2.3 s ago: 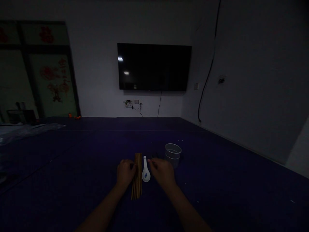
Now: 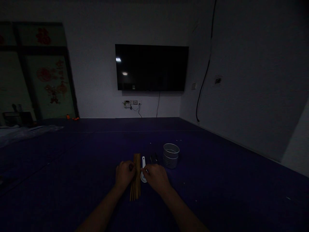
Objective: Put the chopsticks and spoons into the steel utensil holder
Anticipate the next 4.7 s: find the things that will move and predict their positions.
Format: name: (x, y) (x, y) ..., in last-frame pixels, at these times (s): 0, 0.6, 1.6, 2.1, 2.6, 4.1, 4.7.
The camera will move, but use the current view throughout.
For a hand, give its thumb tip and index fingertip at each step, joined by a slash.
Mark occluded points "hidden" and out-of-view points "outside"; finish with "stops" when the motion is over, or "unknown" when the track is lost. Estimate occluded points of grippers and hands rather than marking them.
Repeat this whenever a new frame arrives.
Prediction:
left hand: (133, 168)/(134, 167) (133, 169)/(134, 167) (132, 169)/(133, 167) (132, 167)/(131, 168) (133, 169)/(130, 172) stops

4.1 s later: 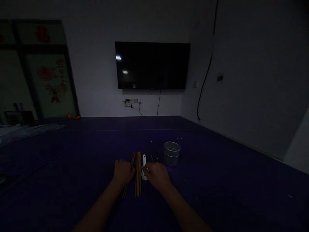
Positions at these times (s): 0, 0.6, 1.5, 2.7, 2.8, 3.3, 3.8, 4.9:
pair of wooden chopsticks: (129, 175) (129, 174) (150, 160) (181, 130) (180, 132) (179, 139) (179, 140) (180, 142)
left hand: (134, 169)/(130, 171) (132, 168)/(129, 171) (146, 168)/(146, 166) (137, 160)/(138, 160) (136, 160)/(137, 160) (136, 162)/(137, 165) stops
right hand: (143, 167)/(145, 171) (143, 167)/(145, 172) (145, 158)/(146, 168) (177, 128)/(178, 135) (176, 129)/(177, 137) (175, 137)/(178, 142) (175, 139)/(179, 145) (175, 139)/(180, 144)

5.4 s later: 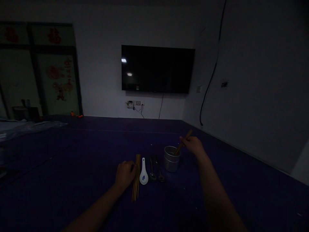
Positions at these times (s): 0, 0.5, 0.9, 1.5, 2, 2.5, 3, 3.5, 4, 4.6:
pair of wooden chopsticks: (135, 177) (135, 177) (135, 177) (135, 177) (134, 178) (132, 177) (131, 177) (131, 176) (131, 176) (135, 167)
left hand: (135, 166)/(135, 168) (135, 166)/(135, 169) (135, 166)/(135, 169) (137, 169)/(134, 172) (136, 170)/(132, 174) (135, 169)/(131, 174) (135, 171)/(132, 174) (134, 172)/(131, 174) (133, 172)/(131, 174) (137, 164)/(135, 167)
right hand: (180, 138)/(183, 146) (179, 139)/(182, 146) (180, 138)/(183, 144) (157, 141)/(157, 140) (154, 150)/(153, 149) (150, 163)/(147, 162) (152, 167)/(148, 166) (150, 165)/(148, 165) (148, 162)/(146, 162) (137, 152)/(140, 163)

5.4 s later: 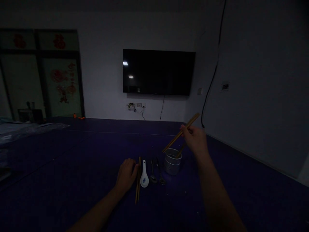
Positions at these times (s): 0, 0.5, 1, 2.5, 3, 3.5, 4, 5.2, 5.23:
pair of wooden chopsticks: (182, 132) (188, 141) (185, 146) (180, 147) (181, 147) (180, 148) (180, 148) hidden hidden
right hand: (182, 126)/(180, 131) (188, 136)/(189, 143) (185, 143)/(187, 150) (180, 144)/(182, 150) (179, 146)/(180, 151) stops

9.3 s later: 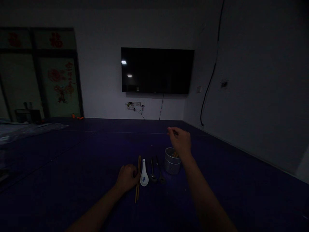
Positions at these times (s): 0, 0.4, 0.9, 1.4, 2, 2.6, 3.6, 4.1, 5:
pair of wooden chopsticks: (138, 179) (136, 179) (134, 178) (134, 178) (133, 178) (132, 178) (135, 163) (142, 152) (188, 139)
left hand: (139, 174)/(136, 178) (137, 174)/(135, 179) (136, 174)/(134, 179) (136, 174)/(134, 178) (137, 173)/(133, 177) (135, 174)/(132, 176) (134, 165)/(134, 167) (138, 167)/(136, 168) (136, 166)/(136, 170)
right hand: (170, 128)/(168, 131) (154, 137)/(153, 140) (147, 165)/(145, 165) (149, 171)/(146, 173) (150, 172)/(147, 175) (151, 171)/(147, 175) (135, 154)/(140, 164) (140, 143)/(138, 150) (187, 133)/(185, 139)

